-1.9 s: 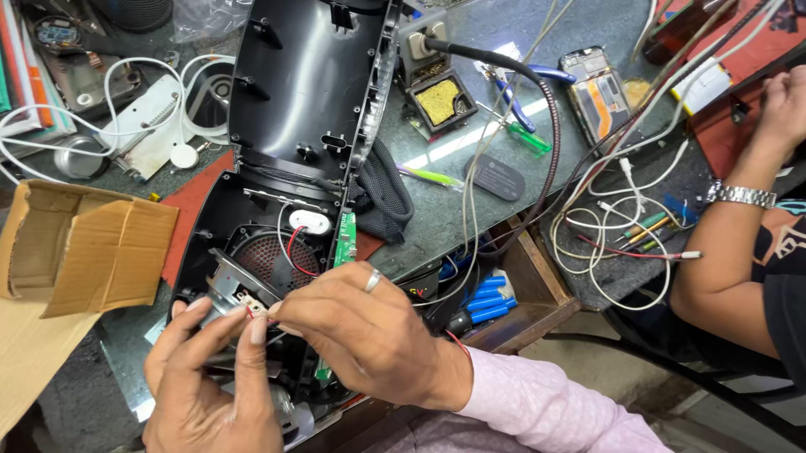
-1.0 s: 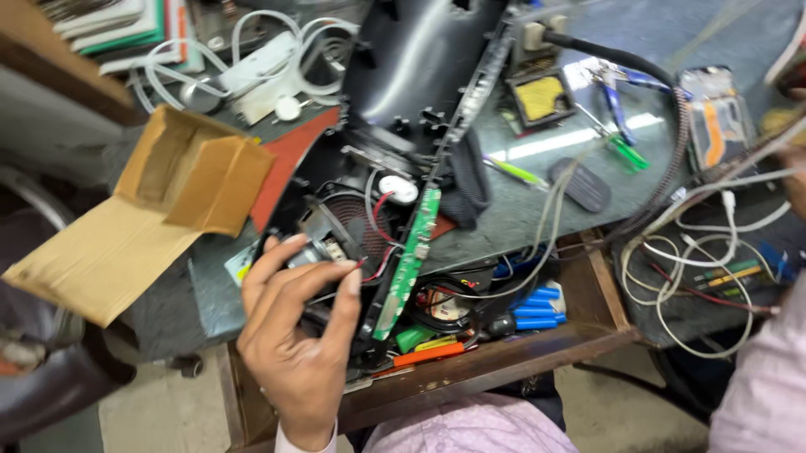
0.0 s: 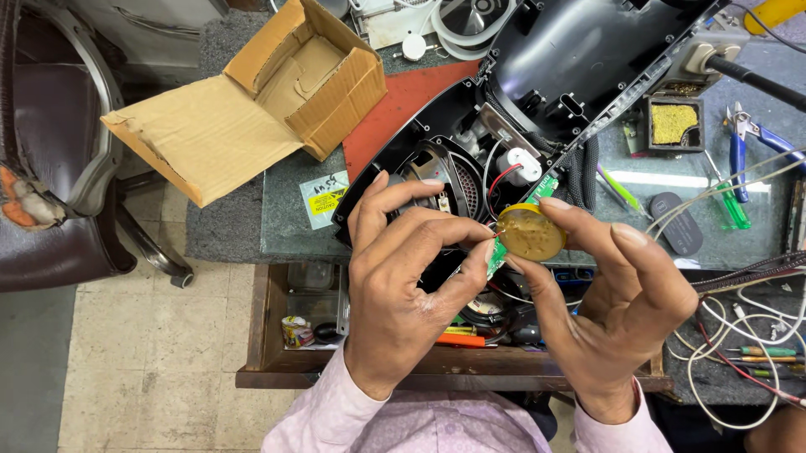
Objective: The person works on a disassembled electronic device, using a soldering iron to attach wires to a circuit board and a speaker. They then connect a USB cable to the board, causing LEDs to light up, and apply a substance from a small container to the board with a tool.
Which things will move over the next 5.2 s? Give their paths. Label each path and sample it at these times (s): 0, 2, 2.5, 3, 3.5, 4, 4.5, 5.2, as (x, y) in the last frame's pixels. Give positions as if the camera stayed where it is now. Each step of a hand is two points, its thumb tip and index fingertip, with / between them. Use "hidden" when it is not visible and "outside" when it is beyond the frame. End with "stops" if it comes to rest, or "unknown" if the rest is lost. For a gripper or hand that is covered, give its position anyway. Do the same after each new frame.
round metal speaker driver: (423, 191) (436, 191) (438, 179) (442, 173) (436, 174) stops
small yellow flux tin: (531, 233) (604, 197) stops
black soldering iron: (756, 79) (756, 79) (756, 79) (683, 157) (573, 276) (536, 277) stops
left hand: (488, 249)/(478, 239) (452, 225)/(439, 227) (455, 212)/(444, 215) (453, 211)/(441, 211) (450, 209)/(436, 213) stops
right hand: (519, 263)/(620, 237) (805, 115)/(766, 113) unknown

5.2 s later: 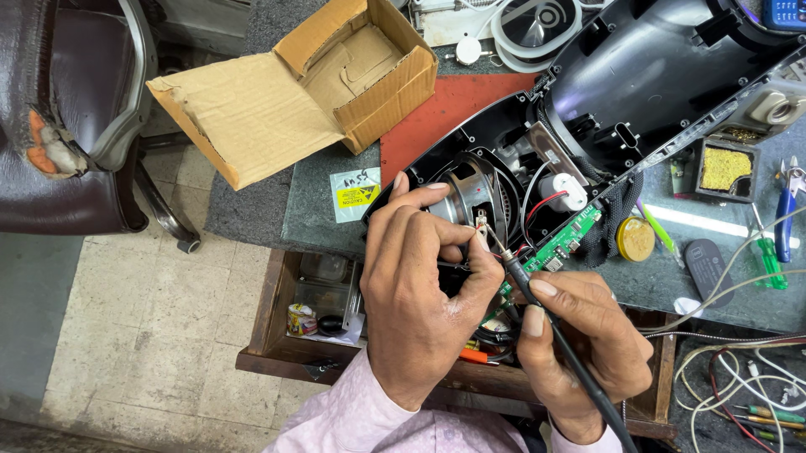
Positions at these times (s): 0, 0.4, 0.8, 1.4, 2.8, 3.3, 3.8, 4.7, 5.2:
round metal speaker driver: (465, 195) (460, 196) (459, 196) (460, 195) (461, 195) (460, 196) (462, 200) (468, 213) (467, 213)
black soldering iron: (552, 327) (545, 328) (543, 328) (545, 330) (538, 336) (606, 331) (754, 352) outside outside
red and black speaker wire: (518, 253) (515, 253) (515, 253) (516, 254) (515, 252) (509, 255) (502, 256) (485, 264) (498, 261)
right hand: (527, 300)/(547, 285) (522, 301)/(541, 282) (516, 300)/(537, 280) (519, 300)/(541, 285) (504, 302)/(527, 286) (607, 338)/(641, 322) (760, 346)/(774, 344) outside (798, 194)/outside

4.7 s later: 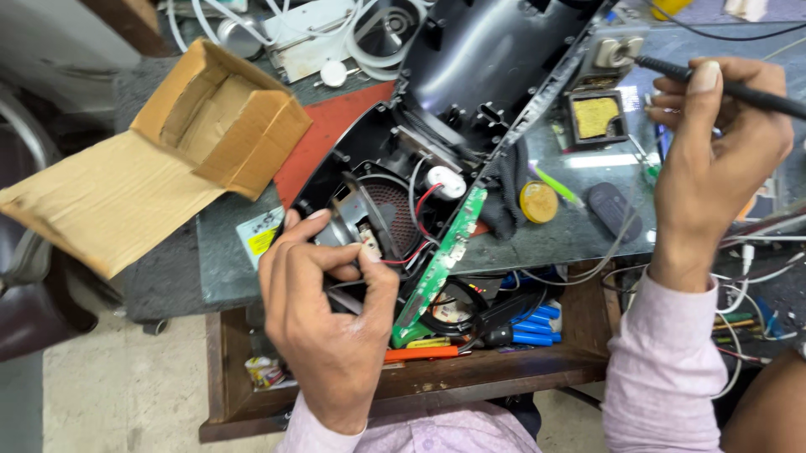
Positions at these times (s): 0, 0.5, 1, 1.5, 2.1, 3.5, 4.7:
round metal speaker driver: (349, 221) (344, 222) (341, 233) (339, 247) (354, 251) (360, 248) (348, 207)
black soldering iron: (718, 86) (659, 69) stops
red and black speaker wire: (403, 260) (411, 256) (422, 250) stops
left hand: (369, 254)/(353, 257) (362, 252)/(342, 259) (329, 261)/(309, 241) (353, 294)/(304, 217) (368, 293)/(320, 225) (324, 238)/(281, 156) (358, 273)/(307, 175)
right hand: (701, 78)/(690, 84) (641, 122)/(658, 94) (419, 293)/(446, 226) (385, 301)/(409, 216) (403, 298)/(435, 228) (372, 311)/(369, 207) (361, 285)/(352, 118)

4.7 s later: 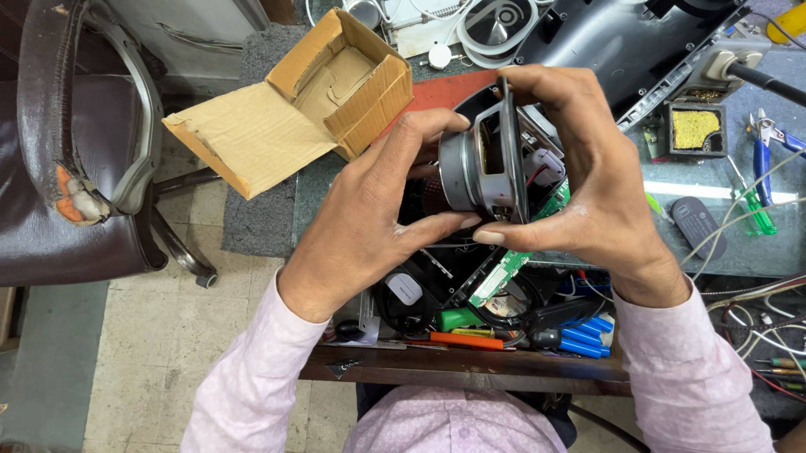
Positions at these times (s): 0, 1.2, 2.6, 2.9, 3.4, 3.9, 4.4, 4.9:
round metal speaker driver: (485, 161) (473, 173) (502, 183) (497, 175) (492, 152) (483, 153) (473, 175) (486, 175)
left hand: (477, 225)/(459, 126) (479, 223)/(496, 134) (525, 231)/(513, 145) (519, 221)/(505, 136) (511, 198)/(497, 115) (506, 206)/(495, 135) (507, 218)/(472, 162) (518, 227)/(473, 152)
right hand: (478, 236)/(509, 80) (545, 227)/(551, 207) (573, 228)/(594, 197) (573, 222)/(591, 193) (569, 212)/(585, 189) (587, 201)/(606, 188) (551, 172)/(583, 128) (559, 169)/(602, 137)

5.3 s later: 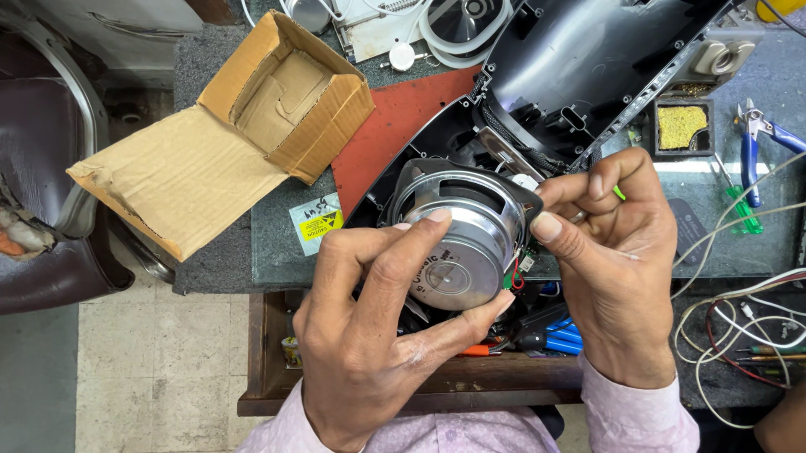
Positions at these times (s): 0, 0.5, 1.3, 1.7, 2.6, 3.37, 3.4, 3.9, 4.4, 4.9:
round metal speaker driver: (460, 239) (456, 239) (469, 272) (433, 277) (450, 267) (460, 280) (461, 281) (466, 286) (458, 284) (458, 286)
green-handled screwdriver: (738, 201) (738, 201) (738, 201) (725, 197) (540, 282) (527, 272) stops
left hand: (500, 299)/(435, 219) (499, 299)/(448, 225) (480, 328)/(474, 305) (465, 324)/(424, 286) (481, 311)/(452, 280) (481, 330)/(481, 312) (483, 331)/(486, 313) (484, 333)/(497, 320) (484, 332)/(470, 307) (480, 333)/(482, 315)
right hand: (543, 220)/(594, 197) (536, 224)/(587, 202) (565, 262)/(625, 215) (760, 215)/(771, 200) (540, 285)/(563, 221) (551, 283)/(537, 237) (552, 283)/(537, 237) (543, 291)/(529, 228) (546, 295)/(532, 235) (542, 290)/(531, 240)

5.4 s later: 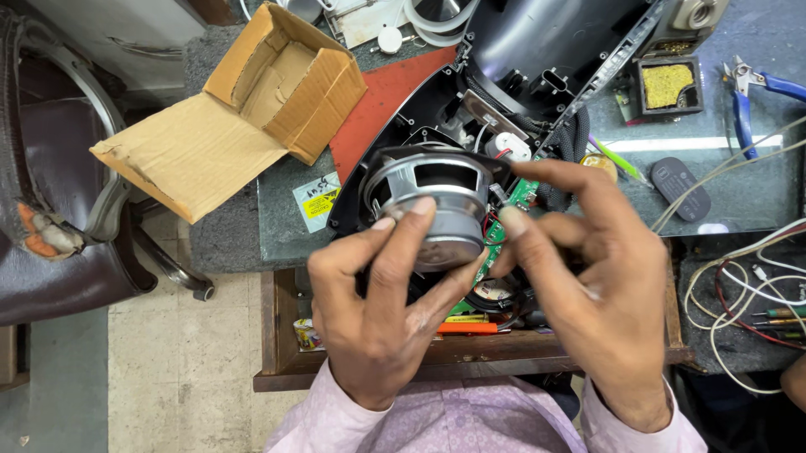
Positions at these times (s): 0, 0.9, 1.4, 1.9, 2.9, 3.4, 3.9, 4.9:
round metal speaker driver: (431, 208) (451, 191) (420, 173) (443, 167) (450, 131) (449, 131) (442, 126) (418, 160)
green-handled screwdriver: (519, 226) (566, 213) (607, 185) (623, 184) (583, 173) (580, 185) (611, 187) (484, 184)
black plastic speaker housing: (501, 106) (501, 106) (501, 106) (501, 106) (501, 106) (501, 106) (501, 106) (489, 80)
left hand: (465, 259)/(419, 214) (476, 241)/(506, 203) (458, 220)/(405, 143) (468, 224)/(444, 131) (473, 178)/(442, 100) (469, 182)/(443, 99) (434, 160)/(413, 104) (346, 180)/(331, 126)
right hand: (510, 223)/(518, 173) (513, 177)/(510, 123) (595, 169)/(604, 127) (616, 177)/(617, 147) (557, 160)/(555, 145) (550, 172)/(552, 157) (572, 164)/(579, 156) (423, 205)/(445, 116)

